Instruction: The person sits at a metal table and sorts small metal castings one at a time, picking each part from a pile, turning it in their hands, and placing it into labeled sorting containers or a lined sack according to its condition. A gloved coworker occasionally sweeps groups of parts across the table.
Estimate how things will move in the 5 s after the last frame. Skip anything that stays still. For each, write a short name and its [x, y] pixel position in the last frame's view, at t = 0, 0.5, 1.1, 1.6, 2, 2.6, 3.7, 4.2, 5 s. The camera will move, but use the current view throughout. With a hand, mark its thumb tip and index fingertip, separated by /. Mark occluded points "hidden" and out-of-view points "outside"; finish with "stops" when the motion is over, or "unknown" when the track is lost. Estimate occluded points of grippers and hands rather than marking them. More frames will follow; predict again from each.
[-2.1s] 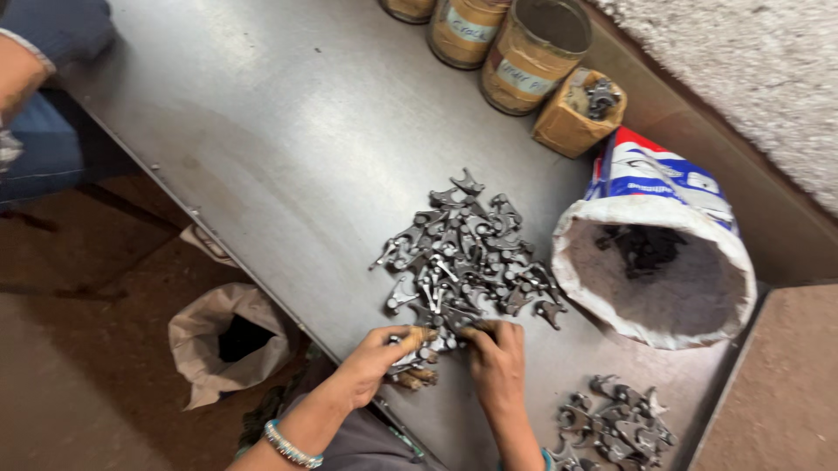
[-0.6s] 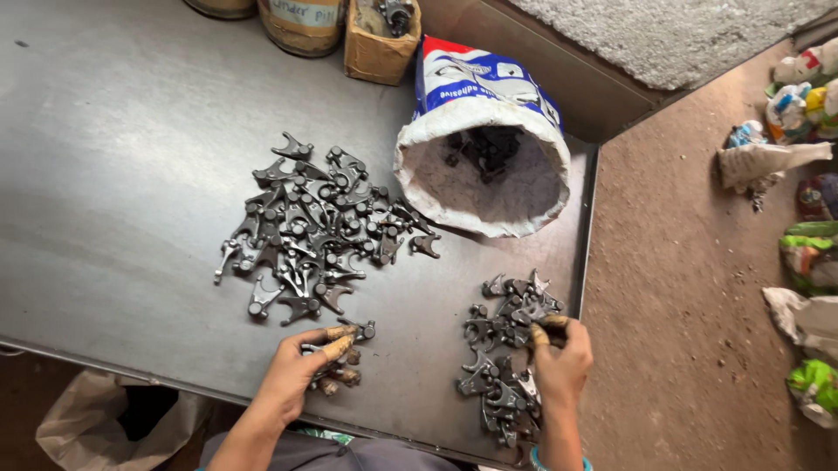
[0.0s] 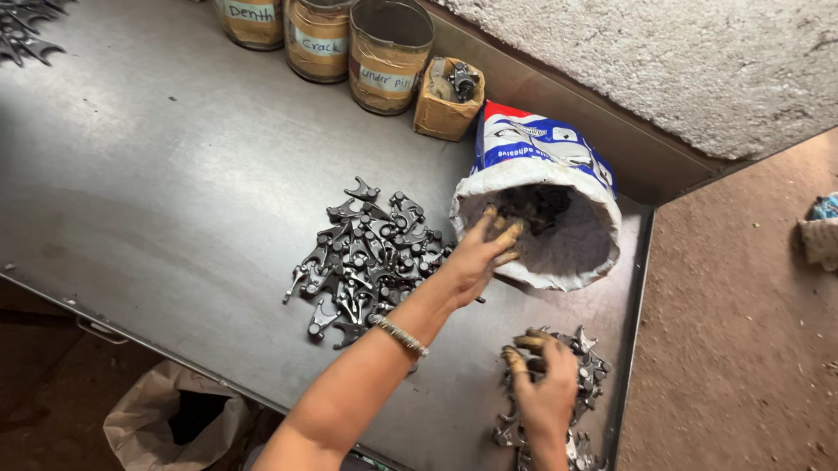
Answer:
handful of metal fork castings: hidden [356, 351] [377, 368] [383, 375] [338, 356] [386, 371] [382, 376] stops
metal fork casting: hidden hidden hidden hidden [415, 361] [451, 366] [452, 367] [453, 368] [407, 368]
left hand: [512, 234]/[499, 212] [379, 361]/[375, 331] [389, 381]/[385, 353] [362, 346]/[389, 353] [363, 351]/[345, 327] [407, 366]/[405, 356] [397, 366]/[403, 364] [399, 366]/[404, 364] [374, 348]/[393, 352]
right hand: [513, 355]/[528, 340] [414, 321]/[429, 301] [443, 371]/[456, 352] [417, 363]/[422, 348] [414, 372]/[428, 350] [469, 370]/[464, 363] [462, 376]/[463, 365] [463, 376]/[464, 364] [427, 383]/[427, 370]

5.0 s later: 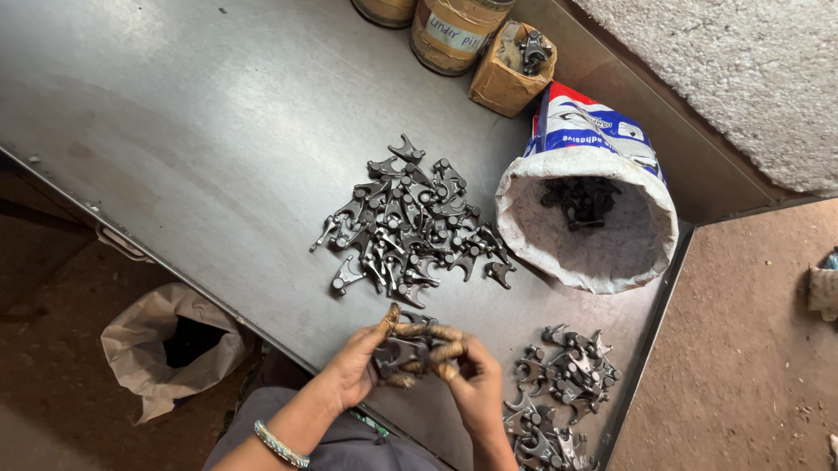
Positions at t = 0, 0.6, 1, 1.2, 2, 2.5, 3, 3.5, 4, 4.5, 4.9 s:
handful of metal fork castings: [395, 355] [327, 311] [389, 343] [395, 357] [374, 332] [382, 340] [353, 310] [375, 339] [377, 348] [430, 363] [573, 213]
metal fork casting: [419, 319] [433, 330] [467, 340] [442, 355] hidden hidden hidden hidden hidden hidden hidden
metal fork casting: hidden hidden hidden hidden [447, 326] [413, 304] hidden hidden hidden hidden hidden
metal fork casting: hidden hidden hidden hidden hidden hidden [413, 335] [427, 358] [424, 364] [466, 356] hidden
left hand: [391, 322]/[408, 329] [358, 311]/[345, 283] [414, 344]/[418, 326] [400, 325]/[421, 336] [366, 306]/[380, 299] [376, 315]/[393, 305] [357, 283]/[365, 260] [386, 310]/[397, 289] [388, 322]/[401, 303] [440, 346]/[450, 336] [572, 213]/[565, 200]
right hand: [439, 367]/[442, 354] [438, 342]/[452, 328] [477, 349]/[474, 339] [461, 346]/[455, 339] [464, 330]/[459, 328] [422, 301]/[418, 291] [422, 362]/[426, 345] [424, 368]/[434, 337] [432, 379]/[442, 353] [461, 354]/[469, 342] [542, 311]/[550, 299]

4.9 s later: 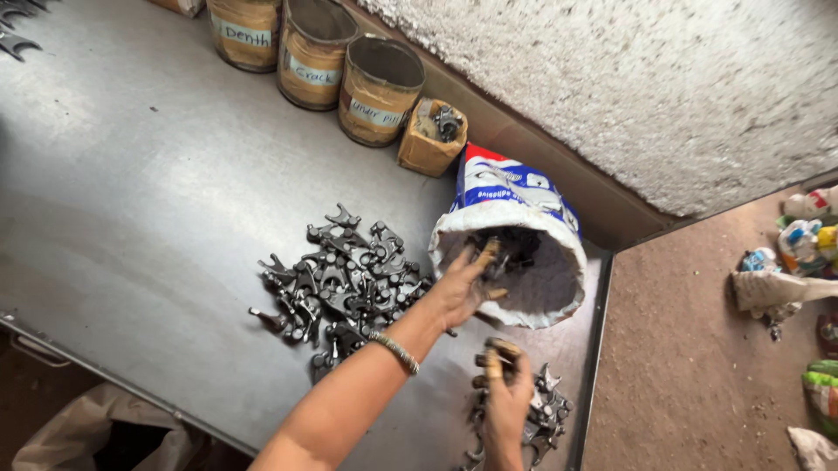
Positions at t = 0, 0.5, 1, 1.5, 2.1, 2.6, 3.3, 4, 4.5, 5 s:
metal fork casting: [503, 358] [427, 354] [421, 411] [430, 410] hidden hidden hidden hidden hidden hidden
metal fork casting: hidden hidden hidden [423, 375] [405, 407] [410, 406] [464, 348] [444, 353] [414, 385] hidden
metal fork casting: hidden hidden hidden hidden [332, 373] [345, 378] [306, 412] [59, 452] hidden hidden
left hand: [495, 260]/[490, 248] [458, 316]/[439, 274] [419, 375]/[428, 364] [370, 396]/[380, 397] [334, 393]/[304, 357] [357, 389]/[328, 368] [315, 386]/[304, 398] [46, 406]/[22, 421] [346, 366]/[355, 379] [365, 394]/[377, 399]
right hand: [487, 355]/[493, 342] [417, 368]/[433, 355] [436, 420]/[441, 409] [414, 409]/[422, 398] [425, 415]/[438, 404] [416, 419]/[431, 398] [447, 359]/[461, 339] [429, 356]/[446, 343] [427, 397]/[424, 385] [418, 367]/[419, 342]

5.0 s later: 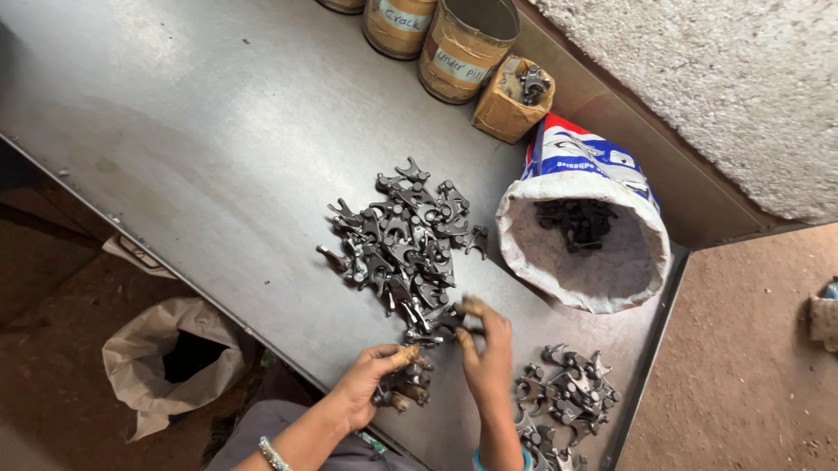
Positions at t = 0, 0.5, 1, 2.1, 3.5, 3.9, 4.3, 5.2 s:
handful of metal fork castings: [401, 379] [376, 367] [423, 362] [406, 370] [393, 356] [407, 363] [563, 235] hidden
metal fork casting: hidden hidden hidden hidden [453, 343] [479, 351] [595, 275] hidden
left hand: [407, 349]/[418, 357] [402, 381]/[390, 333] [440, 376]/[434, 344] [409, 340]/[424, 341] [384, 328]/[400, 325] [403, 332]/[419, 333] [560, 236]/[555, 201] [407, 329]/[398, 273]
right hand: [461, 334]/[466, 310] [450, 386]/[474, 357] [499, 376]/[492, 367] [469, 350]/[477, 332] [452, 355]/[465, 344] [496, 357]/[486, 353] [604, 270]/[614, 264] [452, 379]/[465, 355]

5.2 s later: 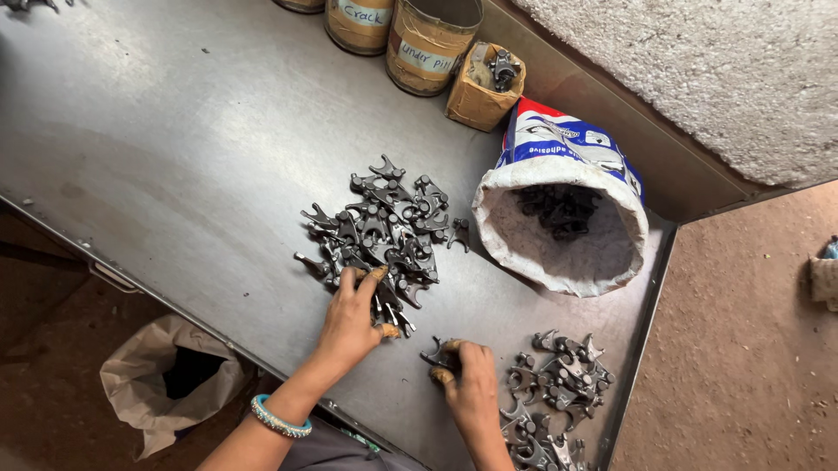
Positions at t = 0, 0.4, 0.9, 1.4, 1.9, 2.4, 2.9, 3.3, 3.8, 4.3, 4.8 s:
metal fork casting: [440, 355] [470, 358] hidden hidden hidden hidden hidden hidden hidden hidden hidden
handful of metal fork castings: hidden hidden [391, 351] [366, 325] [381, 347] [404, 368] [372, 352] [390, 358] [382, 357] [374, 356] [370, 353]
metal fork casting: hidden hidden hidden [441, 338] [466, 340] [465, 360] hidden hidden hidden hidden hidden
metal fork casting: hidden hidden hidden hidden hidden hidden [432, 347] [456, 354] [466, 352] [419, 344] hidden
left hand: [393, 329]/[379, 272] [420, 348]/[413, 289] [385, 324]/[401, 322] [395, 330]/[379, 297] [401, 342]/[405, 312] [408, 345]/[419, 351] [374, 320]/[390, 323] [381, 322]/[409, 335] [377, 328]/[401, 328] [370, 330]/[383, 323] [371, 329]/[383, 320]
right hand: [444, 375]/[455, 350] [488, 365]/[481, 355] [440, 320]/[445, 299] [451, 362]/[462, 348] [479, 358]/[493, 347] [483, 356]/[472, 349] [449, 366]/[457, 337] [453, 371]/[467, 347] [486, 353]/[476, 347] [437, 362]/[428, 337] [455, 353]/[483, 339]

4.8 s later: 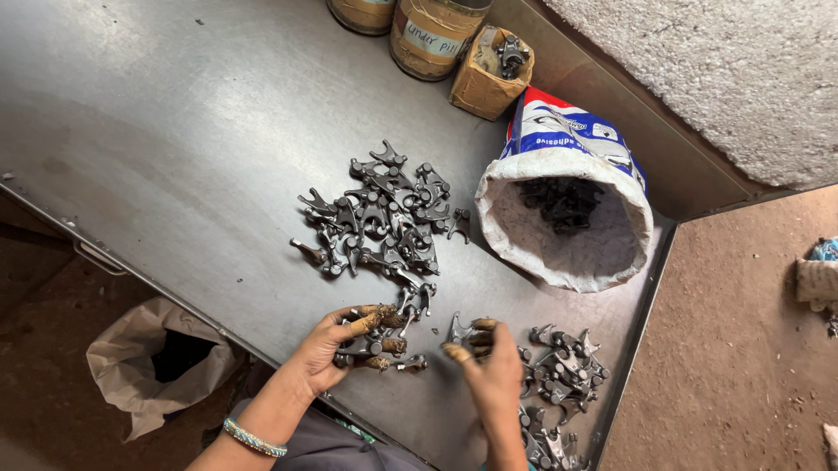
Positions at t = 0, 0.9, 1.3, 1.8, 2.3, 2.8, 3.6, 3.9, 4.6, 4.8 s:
handful of metal fork castings: [365, 344] [374, 349] [362, 334] [393, 338] [524, 225] hidden hidden hidden hidden hidden
metal fork casting: [410, 362] [410, 362] [430, 348] [456, 343] [536, 267] hidden hidden hidden hidden hidden
metal fork casting: hidden hidden hidden hidden hidden [434, 335] [473, 346] [453, 346] [458, 349] [460, 350]
metal fork casting: hidden hidden hidden hidden hidden hidden [411, 317] [383, 331] stops
left hand: [367, 320]/[379, 311] [372, 320]/[389, 319] [357, 310]/[367, 306] [395, 311]/[407, 311] [531, 242]/[537, 215] [385, 308]/[391, 234] [414, 331]/[415, 290] [398, 322]/[401, 309] [395, 341]/[374, 292] [395, 347]/[372, 293]
right hand: [451, 346]/[480, 332] [433, 363]/[441, 339] [432, 362]/[451, 333] [473, 345]/[464, 339] [512, 268]/[527, 246] [433, 348]/[445, 312] [489, 352]/[484, 343] [478, 347]/[465, 338] [472, 363]/[484, 344] [463, 362]/[476, 341]

